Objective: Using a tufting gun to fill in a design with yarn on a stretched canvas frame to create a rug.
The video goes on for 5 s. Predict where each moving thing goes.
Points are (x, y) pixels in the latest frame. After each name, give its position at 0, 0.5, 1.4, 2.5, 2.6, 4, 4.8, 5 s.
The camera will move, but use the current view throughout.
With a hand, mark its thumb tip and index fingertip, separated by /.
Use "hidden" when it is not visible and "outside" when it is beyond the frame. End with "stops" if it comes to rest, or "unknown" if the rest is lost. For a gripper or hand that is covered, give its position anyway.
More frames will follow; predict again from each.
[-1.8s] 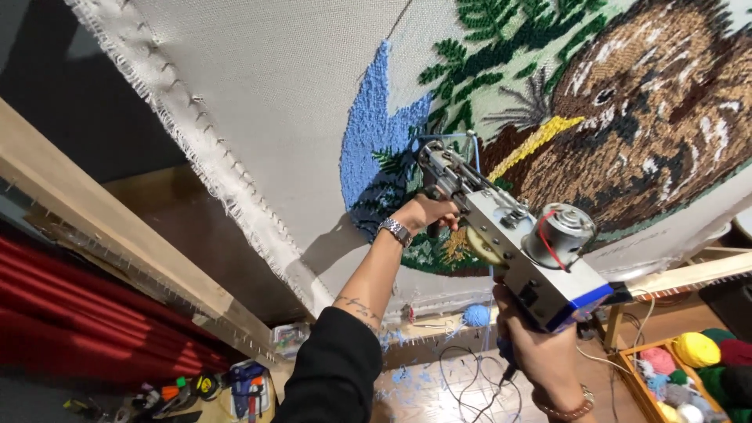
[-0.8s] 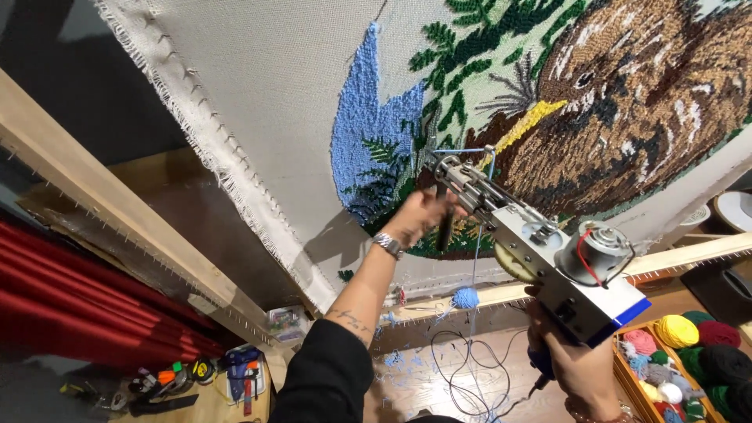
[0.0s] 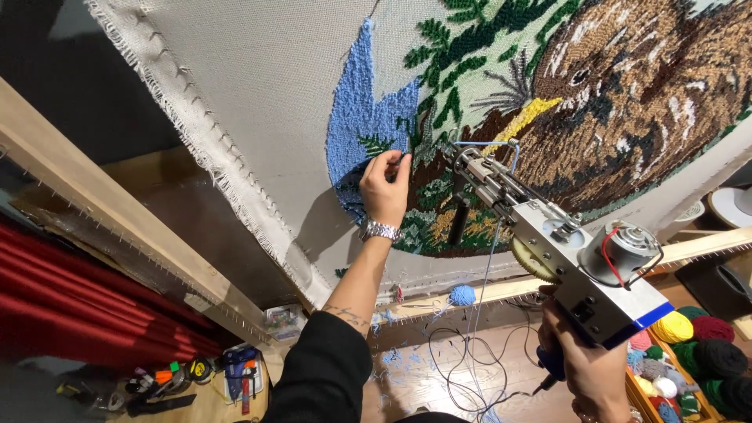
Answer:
tufting gun: (559, 244) (561, 248) (510, 246) (475, 221) (477, 221) (487, 221) (581, 236) (603, 235)
light blue yarn strand: (486, 143) (487, 147) (441, 156) (429, 131) (435, 132) (472, 318) stops
left hand: (406, 158)/(401, 156) (392, 156)/(394, 156) (457, 226)/(454, 229) (432, 195)/(427, 199) (433, 194)/(431, 194) (431, 189)/(420, 186) (423, 170)/(422, 165) (407, 157)/(398, 154)
right hand: (546, 312)/(547, 295) (547, 314)/(548, 310) (508, 317)/(514, 302) (459, 280)/(475, 259) (458, 277)/(472, 257) (472, 263)/(487, 245) (597, 307)/(597, 316) (624, 317)/(596, 299)

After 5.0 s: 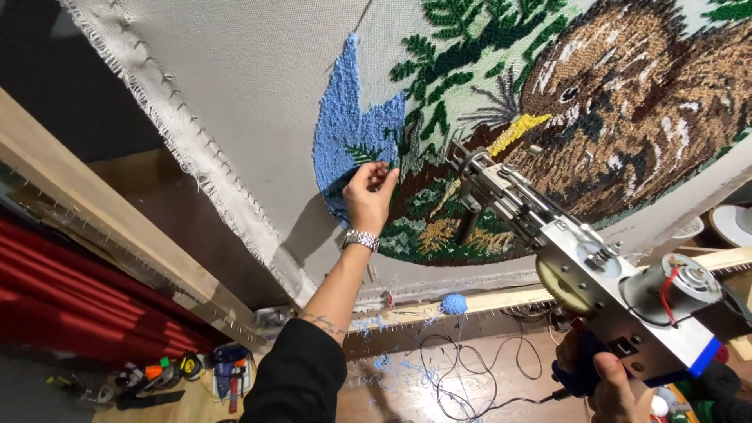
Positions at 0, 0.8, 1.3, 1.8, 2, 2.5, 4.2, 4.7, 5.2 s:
tufting gun: (587, 264) (525, 341) (436, 396) outside outside outside hidden hidden hidden
light blue yarn strand: (458, 347) (458, 347) (458, 347) (458, 347) (458, 347) (458, 347) (458, 347) (427, 374) (429, 360)
left hand: (396, 172)/(388, 168) (451, 315)/(451, 316) (374, 363)/(381, 367) (362, 384)/(367, 404) (369, 407)/outside outside unknown
right hand: (604, 352)/(579, 328) outside/(572, 376) outside/(486, 418) outside outside outside (419, 375)/(420, 362) (432, 377)/(432, 381) (427, 360)/(426, 360)

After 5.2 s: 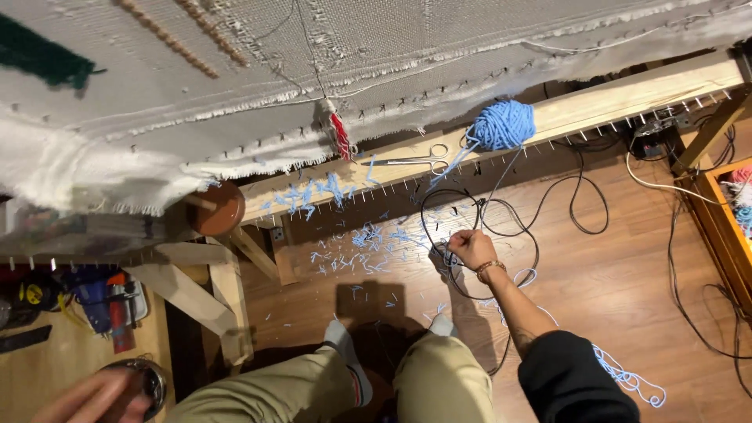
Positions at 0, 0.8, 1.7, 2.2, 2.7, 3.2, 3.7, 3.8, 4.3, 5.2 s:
light blue yarn strand: (454, 247) (446, 247) (436, 251) (457, 232) (395, 196) (368, 258) (562, 395) outside outside (407, 308)
left hand: (119, 388)/(134, 371) (409, 293)/(401, 281) (392, 279)/(382, 274) (471, 241)/(463, 220) (177, 123)/(187, 134) outside outside outside outside (380, 339)/(389, 311)
right hand: (450, 246)/(449, 246) (445, 250)/(446, 244) (436, 251)/(437, 256) (470, 227)/(460, 223) (549, 285)/(554, 291) outside outside outside outside (409, 347)/(406, 347)

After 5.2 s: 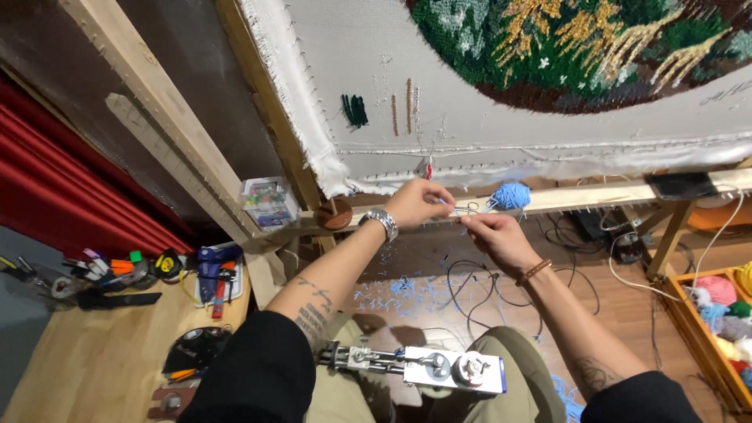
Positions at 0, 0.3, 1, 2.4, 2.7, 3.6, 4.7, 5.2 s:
light blue yarn strand: (459, 215) (474, 218) (467, 226) (404, 248) (371, 344) (351, 348) (332, 276) (299, 323)
wire threader with red-white tassel: (428, 168) (429, 181) (416, 192) (408, 266) (390, 286) (347, 335) (291, 365) (292, 361)
left hand: (452, 208)/(456, 201) (449, 138)/(439, 136) (440, 153)/(440, 149) (357, 194)/(360, 191) (315, 264)/(322, 272) (334, 363)/(340, 344) (262, 388)/(284, 380) (281, 380)/(283, 366)
right hand: (462, 217)/(459, 224) (476, 220)/(472, 221) (465, 221)/(464, 211) (396, 243)/(390, 236) (378, 350)/(369, 349) (361, 355)/(365, 363) (332, 283)/(329, 289) (304, 328)/(296, 315)

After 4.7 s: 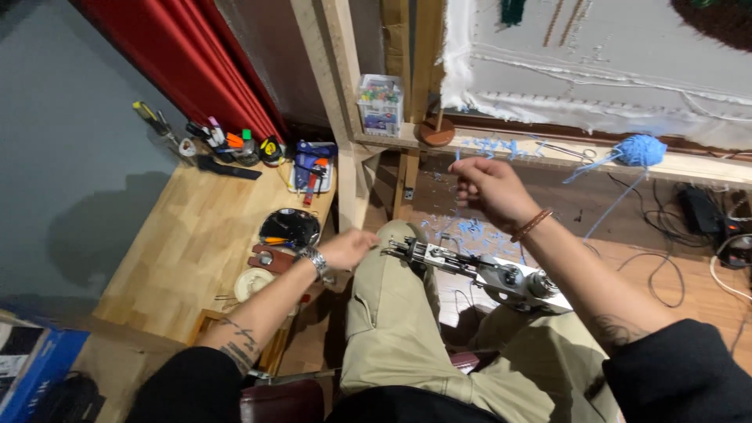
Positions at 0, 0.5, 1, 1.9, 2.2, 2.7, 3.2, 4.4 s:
light blue yarn strand: (457, 162) (409, 201) (389, 215) (377, 233) (378, 233) (396, 210) (404, 210) (403, 223)
wire threader with red-white tassel: (378, 247) (373, 247) (374, 247) (373, 242) (372, 242) (391, 222) (399, 218) (401, 228)
left hand: (367, 247)/(381, 249) (375, 251)/(376, 242) (371, 250)/(376, 239) (370, 249)/(374, 241) (369, 249)/(374, 232) (385, 230)/(389, 219) (396, 225)/(399, 215) (404, 230)/(404, 224)
right hand: (456, 168)/(450, 174) (414, 206)/(408, 194) (391, 217)/(389, 220) (381, 240)/(387, 236) (384, 241)/(390, 231) (399, 213)/(403, 206) (414, 210)/(412, 205) (410, 218)/(411, 227)

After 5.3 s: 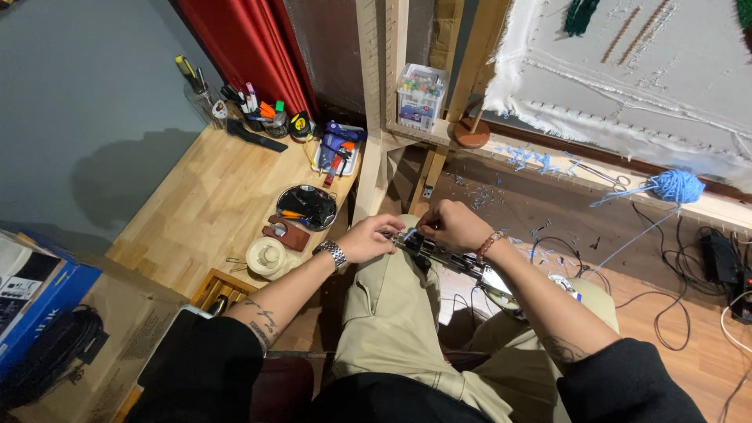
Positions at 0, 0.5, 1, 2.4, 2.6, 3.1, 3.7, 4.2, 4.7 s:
light blue yarn strand: (407, 233) (403, 235) (405, 233) (426, 242) stops
wire threader with red-white tassel: (395, 236) (393, 240) (394, 241) (403, 208) (427, 213) (465, 208) (484, 205) (525, 211) (621, 103)
left hand: (391, 249)/(402, 224) (389, 244)/(395, 239) (390, 246)/(394, 241) (397, 202)/(400, 194) (424, 194)/(429, 186) (470, 191)/(475, 181) (506, 154)/(508, 150) (496, 151)/(494, 152) (385, 236)/(393, 228)
right hand: (420, 231)/(418, 232) (415, 235)/(412, 234) (419, 229)/(417, 228) (427, 167)/(427, 160) (457, 145)/(454, 144) (503, 127)/(497, 123) (521, 122)/(512, 116) (562, 116)/(553, 113) (714, 44)/(697, 45)

